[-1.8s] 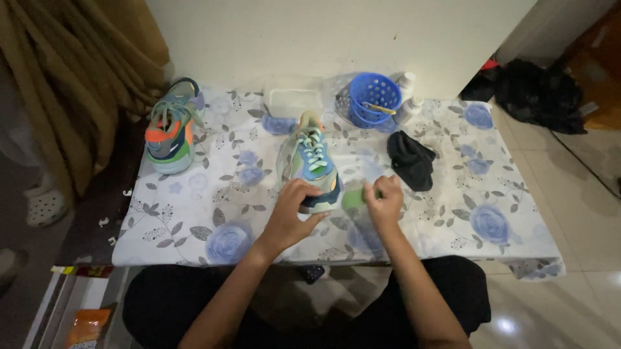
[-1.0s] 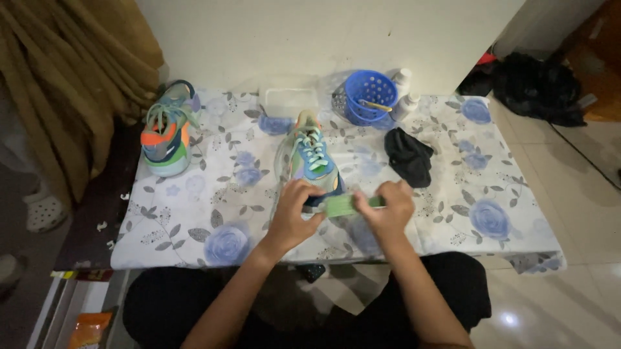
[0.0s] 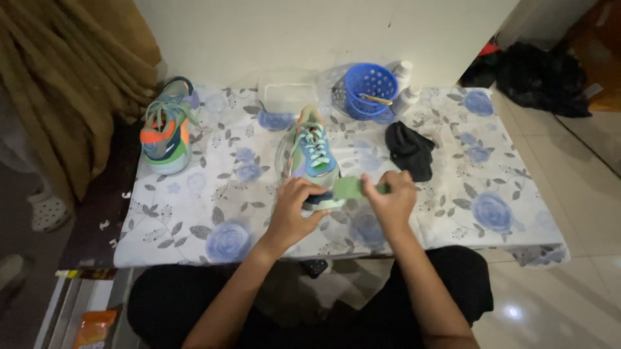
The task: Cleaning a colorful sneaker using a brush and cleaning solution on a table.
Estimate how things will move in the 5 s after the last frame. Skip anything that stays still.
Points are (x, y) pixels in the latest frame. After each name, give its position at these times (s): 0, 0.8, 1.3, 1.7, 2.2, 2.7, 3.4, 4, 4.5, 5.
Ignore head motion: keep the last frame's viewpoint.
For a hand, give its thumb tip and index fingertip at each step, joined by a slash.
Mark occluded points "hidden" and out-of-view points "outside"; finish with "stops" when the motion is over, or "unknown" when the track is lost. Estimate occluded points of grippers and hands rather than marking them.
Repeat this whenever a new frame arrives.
green scrub brush: (358, 188) (346, 197) (345, 203) (353, 189) (352, 192) (352, 191) (345, 200) (349, 187) stops
left hand: (328, 212)/(326, 193) (317, 203)/(319, 185) (322, 207)/(318, 188) (323, 207)/(319, 187) (320, 201)/(317, 181) (317, 203)/(315, 182) (315, 203)/(313, 184) (319, 202)/(317, 182) (318, 204)/(316, 184) (320, 197)/(313, 179)
right hand: (361, 179)/(381, 189) (353, 183)/(365, 194) (350, 182)/(355, 199) (358, 177)/(360, 194) (361, 175)/(363, 194) (360, 174)/(363, 195) (349, 183)/(350, 204) (357, 179)/(354, 199) (357, 179)/(354, 200) (356, 183)/(351, 204)

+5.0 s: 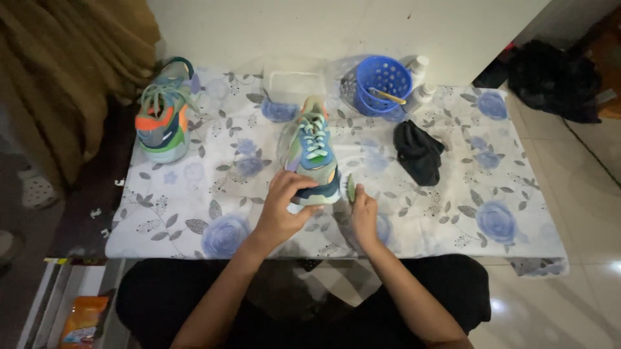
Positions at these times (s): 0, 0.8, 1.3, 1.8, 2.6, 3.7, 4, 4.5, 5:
green scrub brush: (350, 191) (357, 186) (356, 188) (356, 190) (357, 197) (359, 195) (357, 199) (339, 168) (346, 175)
left hand: (324, 204)/(319, 185) (331, 213)/(327, 191) (325, 210)/(323, 189) (326, 210)/(324, 189) (320, 210)/(324, 191) (335, 215)/(332, 195) (329, 210)/(326, 189) (313, 194)/(302, 175) (316, 198)/(305, 178)
right hand: (361, 186)/(354, 208) (368, 180)/(363, 203) (368, 183)/(361, 203) (367, 184)/(361, 205) (363, 189)/(358, 211) (369, 183)/(361, 202) (363, 180)/(353, 196) (349, 176)/(339, 201) (361, 186)/(349, 209)

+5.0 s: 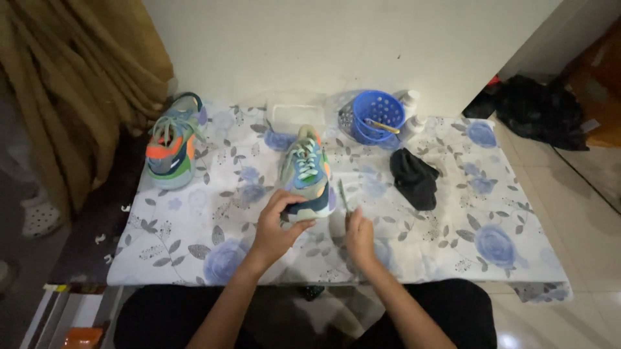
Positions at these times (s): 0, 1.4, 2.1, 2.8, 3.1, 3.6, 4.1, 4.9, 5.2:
colorful sneaker: (307, 174) (318, 180) stops
green scrub brush: (343, 199) (357, 211) (358, 219) (352, 231) (352, 225) (331, 232) (356, 218) (344, 210) (373, 187)
left hand: (315, 219)/(305, 201) (327, 227)/(325, 208) (322, 232)/(324, 212) (326, 233)/(326, 214) (324, 236)/(328, 215) (330, 232)/(330, 211) (325, 231)/(325, 211) (319, 222)/(313, 203) (322, 235)/(321, 218)
right hand: (359, 209)/(348, 232) (376, 209)/(373, 218) (374, 215)/(371, 222) (369, 222)/(371, 225) (358, 213)/(374, 217) (340, 222)/(368, 229) (364, 211)/(387, 222) (354, 208)/(356, 223) (392, 192)/(377, 217)

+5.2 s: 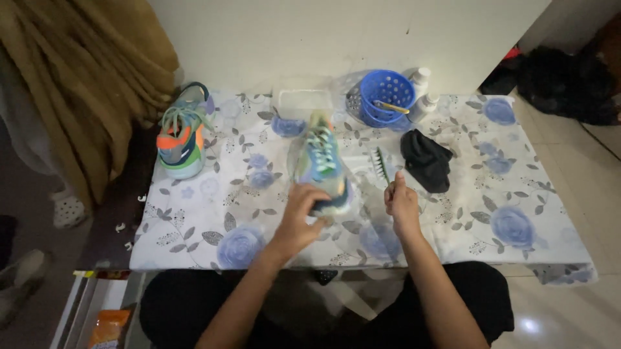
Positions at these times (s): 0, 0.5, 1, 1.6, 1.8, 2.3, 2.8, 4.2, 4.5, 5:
colorful sneaker: (322, 165) (324, 170) (323, 171) (328, 182) (328, 182) (328, 182) (314, 181) (303, 157) (307, 157) (343, 181)
green scrub brush: (382, 170) (388, 162) (386, 162) (370, 173) (372, 168) (381, 163) (320, 93) (359, 106) (376, 168) (361, 175)
left hand: (331, 219)/(329, 202) (333, 224)/(334, 217) (322, 216)/(328, 215) (310, 181)/(306, 155) (317, 170)/(309, 135) (271, 161)/(270, 164) (286, 150)/(285, 136) (302, 216)/(283, 191) (297, 209)/(289, 200) (316, 220)/(304, 204)
right hand: (402, 175)/(387, 200) (405, 174)/(397, 195) (401, 177)/(395, 190) (378, 184)/(377, 197) (379, 187)/(373, 196) (389, 182)/(384, 181) (328, 102)/(328, 95) (376, 127)/(366, 120) (391, 162)/(375, 186) (377, 188)/(386, 187)

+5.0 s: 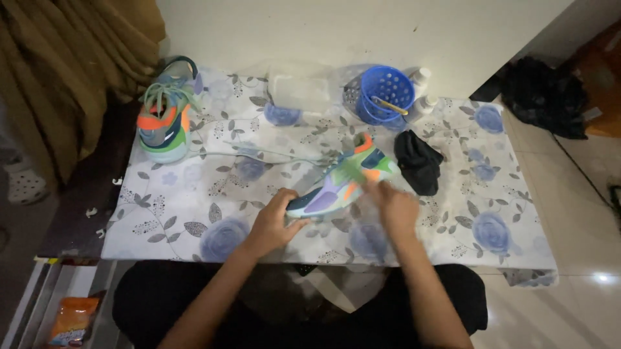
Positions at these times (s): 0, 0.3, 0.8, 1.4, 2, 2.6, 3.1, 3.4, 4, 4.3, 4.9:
colorful sneaker: (340, 181) (346, 185) (346, 187) (350, 190) (347, 189) (342, 187) (340, 186) (341, 190) (348, 187) (348, 190) (347, 184)
green scrub brush: (357, 175) (349, 187) (380, 166) (344, 192) (360, 182) (367, 179) (387, 171) (351, 193) (372, 175) (373, 174) (351, 197)
left hand: (310, 220)/(299, 203) (312, 222)/(305, 206) (309, 223)/(304, 206) (316, 218)/(300, 211) (318, 218)/(297, 212) (319, 228)/(293, 213) (314, 226)/(296, 207) (319, 235)/(299, 211) (331, 223)/(304, 215) (330, 227)/(302, 218) (326, 222)/(303, 213)
right hand: (372, 190)/(381, 190) (365, 197)/(368, 195) (387, 179)/(398, 191) (356, 203)/(364, 206) (370, 200)/(376, 200) (383, 197)/(389, 207) (392, 185)/(400, 196) (360, 204)/(365, 202) (376, 195)/(379, 184) (381, 191)/(385, 182) (361, 219)/(360, 201)

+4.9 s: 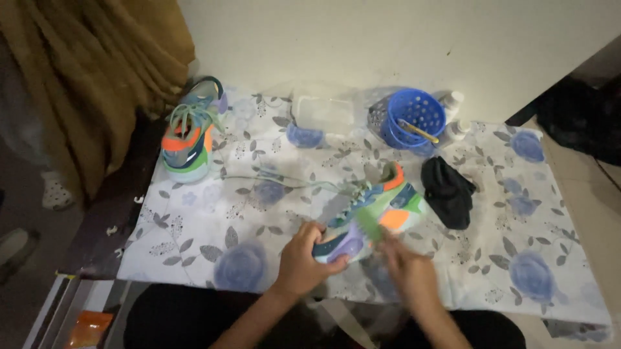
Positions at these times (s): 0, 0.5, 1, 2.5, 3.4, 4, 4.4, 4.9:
colorful sneaker: (370, 217) (363, 216) (371, 224) (370, 225) (379, 226) stops
green scrub brush: (373, 229) (408, 200) (367, 223) (390, 207) (366, 234) (401, 201) (394, 218) (376, 248)
left hand: (345, 258)/(321, 246) (343, 254)/(314, 245) (345, 260)/(314, 248) (347, 261)/(315, 246) (355, 268)/(321, 250) (355, 263)/(336, 233) (355, 262)/(334, 232) (353, 267)/(333, 238)
right hand: (383, 254)/(382, 234) (415, 220)/(419, 203) (378, 249)/(377, 249) (399, 231)/(401, 219) (372, 256)/(375, 242) (403, 222)/(409, 206) (399, 240)/(401, 235) (386, 261)/(387, 259)

